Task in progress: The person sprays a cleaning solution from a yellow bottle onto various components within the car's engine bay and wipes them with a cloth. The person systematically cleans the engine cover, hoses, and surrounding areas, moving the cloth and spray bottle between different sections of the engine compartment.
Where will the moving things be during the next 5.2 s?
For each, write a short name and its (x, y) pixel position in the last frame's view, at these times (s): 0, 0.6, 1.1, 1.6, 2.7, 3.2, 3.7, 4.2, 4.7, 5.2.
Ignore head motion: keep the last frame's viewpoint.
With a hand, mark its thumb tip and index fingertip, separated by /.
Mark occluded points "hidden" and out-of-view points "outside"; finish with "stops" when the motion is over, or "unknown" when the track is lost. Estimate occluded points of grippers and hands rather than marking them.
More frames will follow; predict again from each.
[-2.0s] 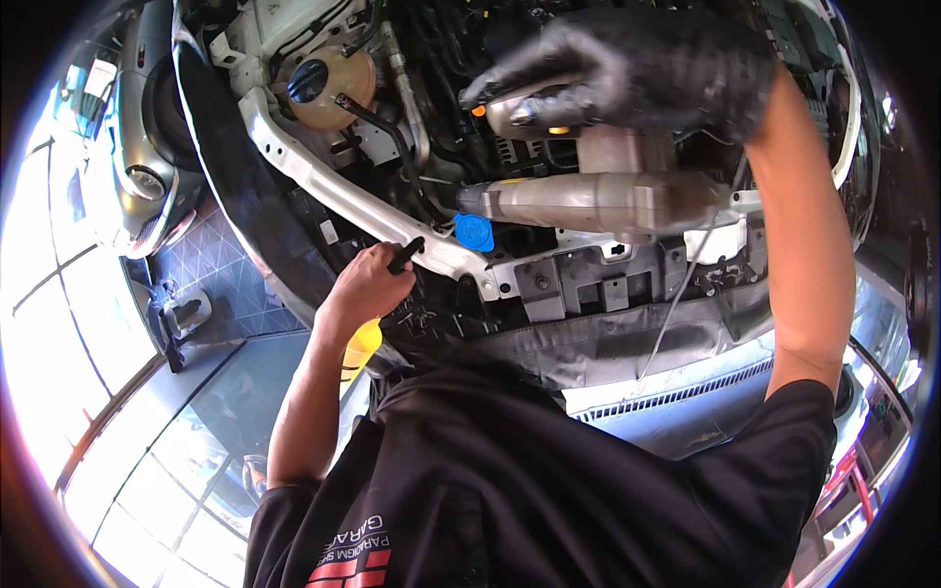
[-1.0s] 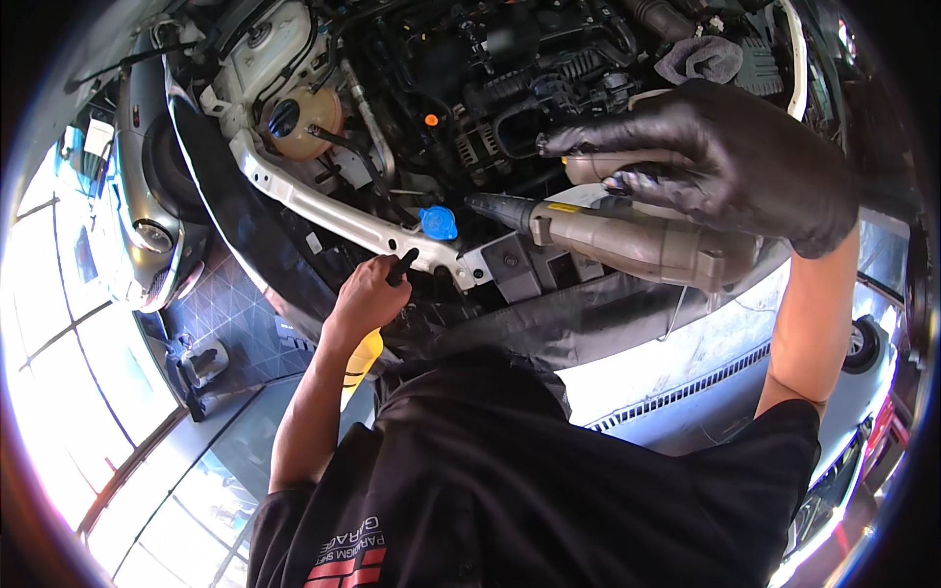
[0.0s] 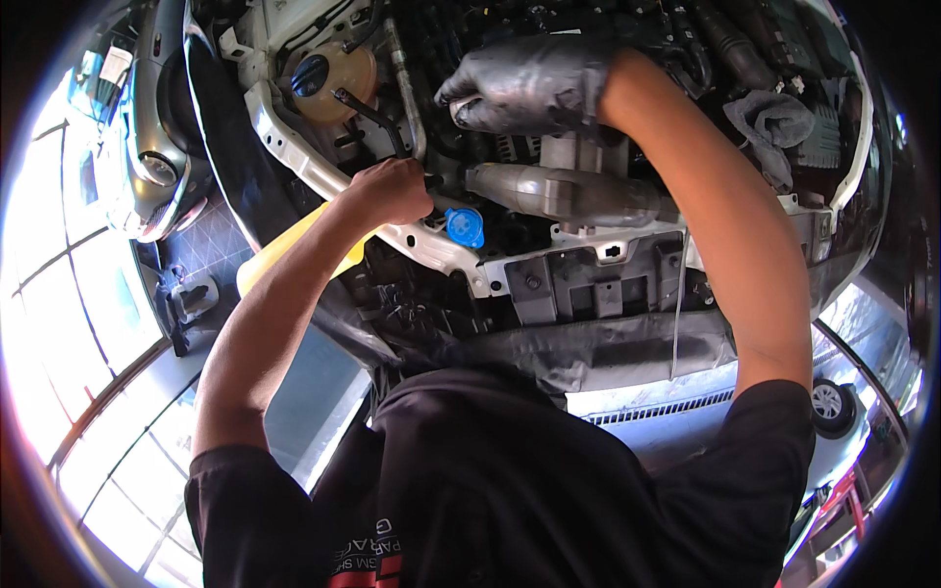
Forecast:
yellow spray bottle: (306, 247) (344, 262) (365, 238) (326, 252) (249, 197) (266, 141) (252, 175) (262, 212) (273, 204) (300, 184)
grey handheld air blower: (566, 193) (584, 220) (526, 208) (473, 252) (245, 267) (256, 216) (315, 315) (379, 344) (383, 302) (418, 305)
left hand: (410, 205)/(405, 196) (399, 183)/(392, 172) (390, 132)/(382, 116) (308, 148)/(308, 144) (256, 101)/(254, 105) (301, 52)/(298, 63) (308, 82)/(309, 78) (325, 154)/(333, 144) (334, 137)/(345, 123) (341, 99)/(340, 83)
right hand: (463, 125)/(453, 98) (527, 162)/(500, 124) (523, 125)/(501, 68) (509, 197)/(461, 98) (242, 189)/(240, 132) (290, 141)/(312, 82) (394, 307)/(412, 231) (450, 329)/(462, 243) (404, 228)/(418, 165) (448, 235)/(441, 132)

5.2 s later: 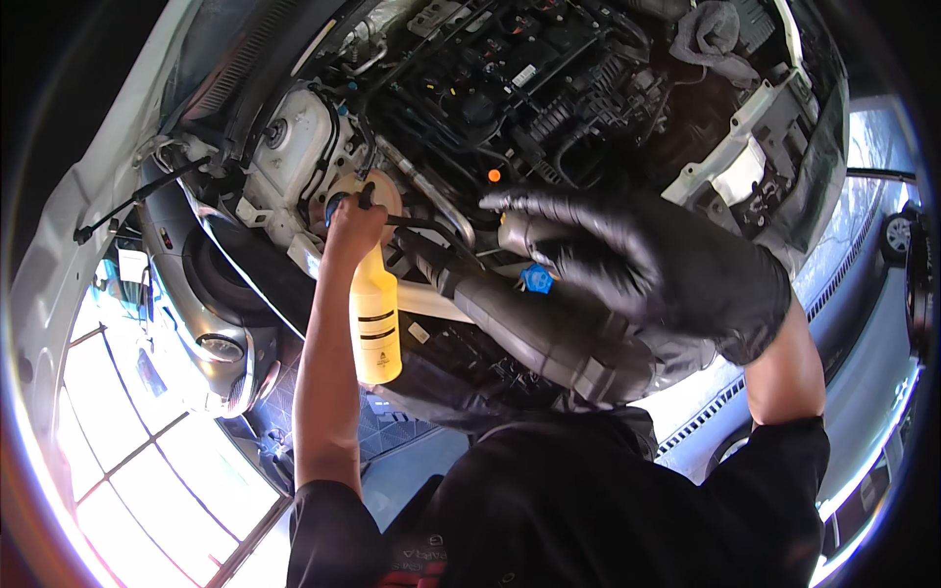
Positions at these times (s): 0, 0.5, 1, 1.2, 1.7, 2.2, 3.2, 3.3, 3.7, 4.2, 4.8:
yellow spray bottle: (375, 309) (382, 289) (381, 302) (384, 302) (387, 300) (373, 326) (370, 332) (368, 332) (362, 330) (351, 313) (357, 268)
grey handheld air blower: (556, 338) (596, 260) (489, 211) (490, 180) (505, 196) (554, 249) (519, 300) (498, 294) (490, 303) (435, 260) (494, 193)
left hand: (375, 222)/(364, 209) (376, 185)/(364, 189) (368, 200)/(366, 206) (368, 202)/(366, 208) (366, 199)/(365, 204) (363, 225)/(359, 222) (352, 232)/(352, 237) (352, 233)/(352, 238) (329, 235)/(332, 240) (316, 220)/(320, 224) (342, 166)/(332, 168)
right hand: (551, 274)/(505, 202) (572, 198)/(533, 133) (424, 115)/(417, 98) (397, 74)/(392, 70) (415, 99)/(403, 93) (517, 174)/(469, 140) (483, 266)/(450, 219) (474, 268)/(442, 213) (551, 291)/(487, 200) (439, 194)/(421, 141) (508, 110)/(488, 63)

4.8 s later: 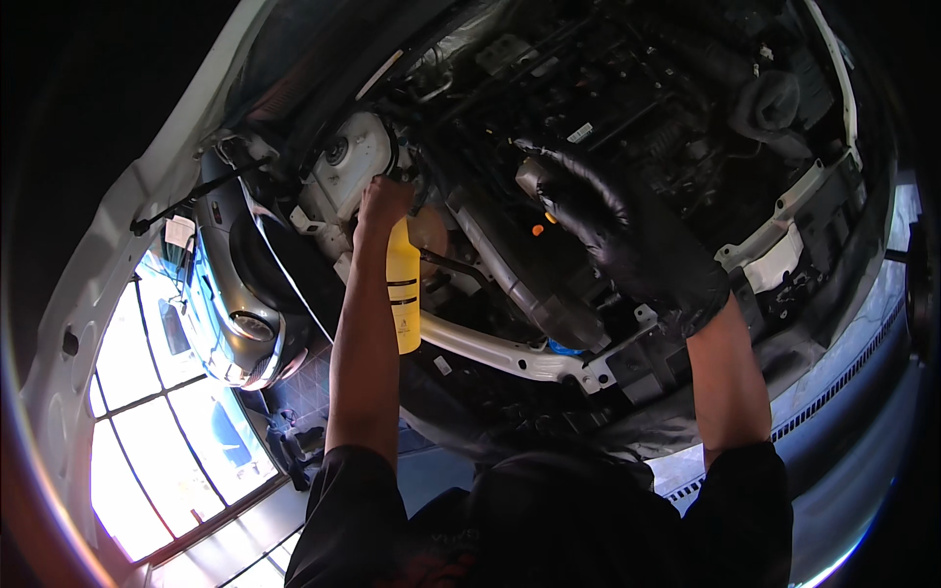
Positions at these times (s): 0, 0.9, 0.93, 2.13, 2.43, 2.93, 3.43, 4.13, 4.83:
yellow spray bottle: (403, 287) (432, 320) (433, 321) (437, 294) (429, 306) (427, 326) (366, 253) (401, 172) (369, 289)
grey handheld air blower: (529, 279) (568, 312) (566, 309) (540, 262) (532, 255) (529, 262) (550, 223) (520, 87) (535, 237)
left hand: (404, 189)/(395, 188) (440, 232)/(442, 234) (439, 233)/(441, 235) (451, 200)/(452, 205) (441, 206)/(441, 208) (418, 223)/(417, 222) (369, 154)/(364, 154) (416, 111)/(412, 110) (383, 185)/(382, 187)
right hand: (557, 204)/(547, 150) (595, 255)/(579, 202) (587, 246)/(570, 196) (486, 171)/(481, 148) (490, 177)/(482, 151) (509, 191)/(492, 159) (574, 136)/(547, 81) (480, 3)/(473, 5) (535, 171)/(514, 128)

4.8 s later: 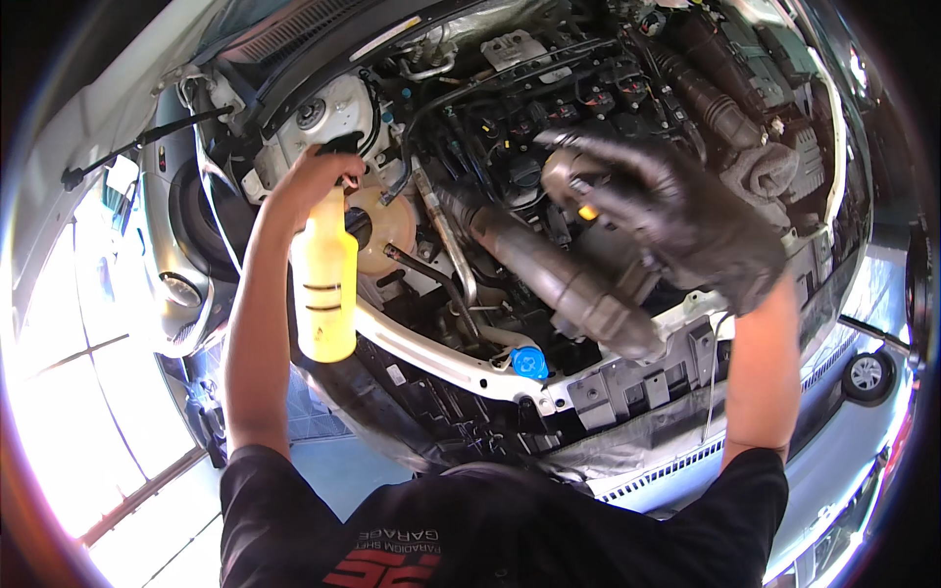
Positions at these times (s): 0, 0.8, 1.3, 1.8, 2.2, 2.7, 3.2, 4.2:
yellow spray bottle: (325, 285) (376, 330) (408, 289) (415, 289) (413, 305) (421, 334) (424, 331) (333, 379)
grey handheld air blower: (559, 279) (506, 284) (513, 296) (512, 289) (510, 289) (561, 378) (521, 335) (424, 453)
left hand: (360, 167)/(357, 169) (402, 218)/(400, 222) (440, 183)/(424, 193) (437, 182)/(415, 187) (422, 191)/(417, 208) (404, 223)/(405, 232) (414, 222)/(414, 224) (270, 284)/(270, 256)
right hand: (579, 209)/(558, 150) (508, 198)/(504, 171) (510, 219)/(507, 188) (506, 209)/(506, 185) (507, 210)/(507, 187) (601, 340)/(594, 277) (550, 290)/(547, 228) (503, 409)/(458, 326)

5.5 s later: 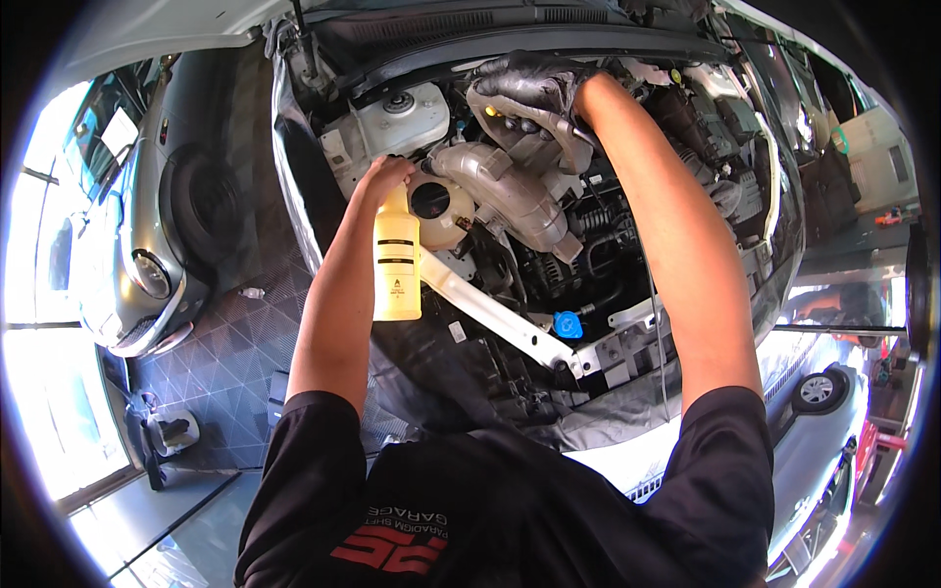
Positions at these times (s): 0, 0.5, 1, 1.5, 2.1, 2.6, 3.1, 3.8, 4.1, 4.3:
yellow spray bottle: (396, 253) (372, 274) (376, 282) (376, 284) (374, 285) (391, 207) (402, 160) (398, 174) (407, 171) (397, 173)
grey handheld air blower: (507, 191) (504, 199) (487, 232) (502, 251) (445, 219) (568, 193) (568, 135) (596, 144) (616, 165) (612, 173)
left hand: (409, 168)/(407, 177) (378, 181)/(378, 190) (359, 180)/(361, 189) (353, 184)/(357, 191) (342, 178)/(356, 189) (436, 114)/(426, 118) (453, 97)/(443, 106) (465, 116)/(445, 128) (477, 121)/(461, 128) (470, 124)/(454, 131)
right hand: (477, 88)/(475, 98) (458, 106)/(458, 101) (441, 137)/(435, 138) (484, 147)/(466, 125) (445, 139)/(441, 111) (594, 136)/(591, 115) (563, 56)/(553, 63) (597, 95)/(585, 86) (614, 114)/(603, 103) (614, 117)/(602, 104)

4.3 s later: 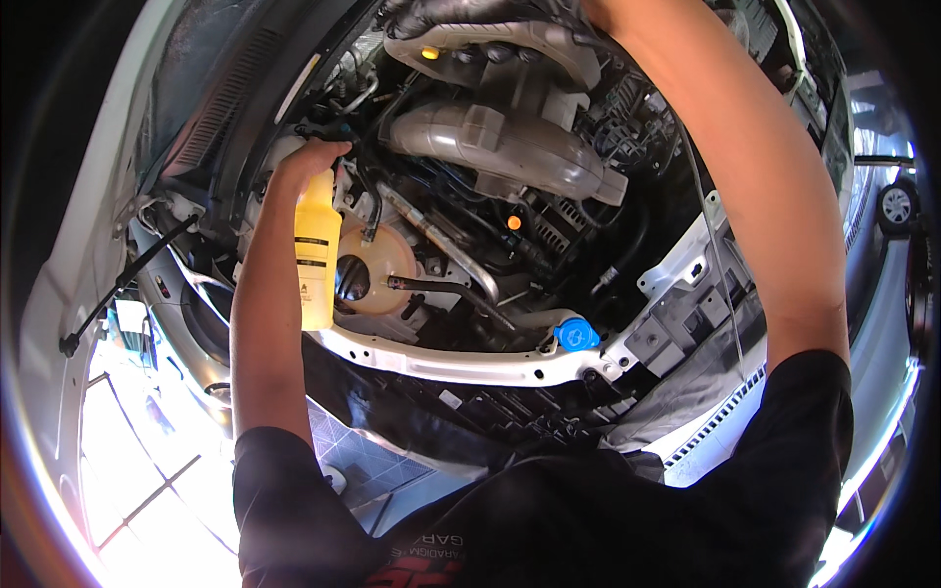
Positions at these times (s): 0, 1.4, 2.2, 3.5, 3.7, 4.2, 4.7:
yellow spray bottle: (316, 253) (334, 377) (421, 374) (450, 338) (444, 344) (431, 367) (423, 383)
grey handheld air blower: (503, 147) (537, 274) (519, 533) (432, 514) (421, 486) (537, 388) (548, 293)
left hand: (352, 142)/(342, 163) (235, 279)/(258, 261) (389, 245)/(401, 257) (398, 217)/(401, 228) (388, 225)/(393, 235) (384, 239)/(396, 254) (390, 246)/(404, 256)
right hand: (430, 59)/(414, 43) (502, 205)/(479, 173) (711, 355)/(712, 284) (540, 326)/(529, 263) (514, 305)/(508, 244) (546, 298)/(561, 230) (606, 233)/(590, 210)

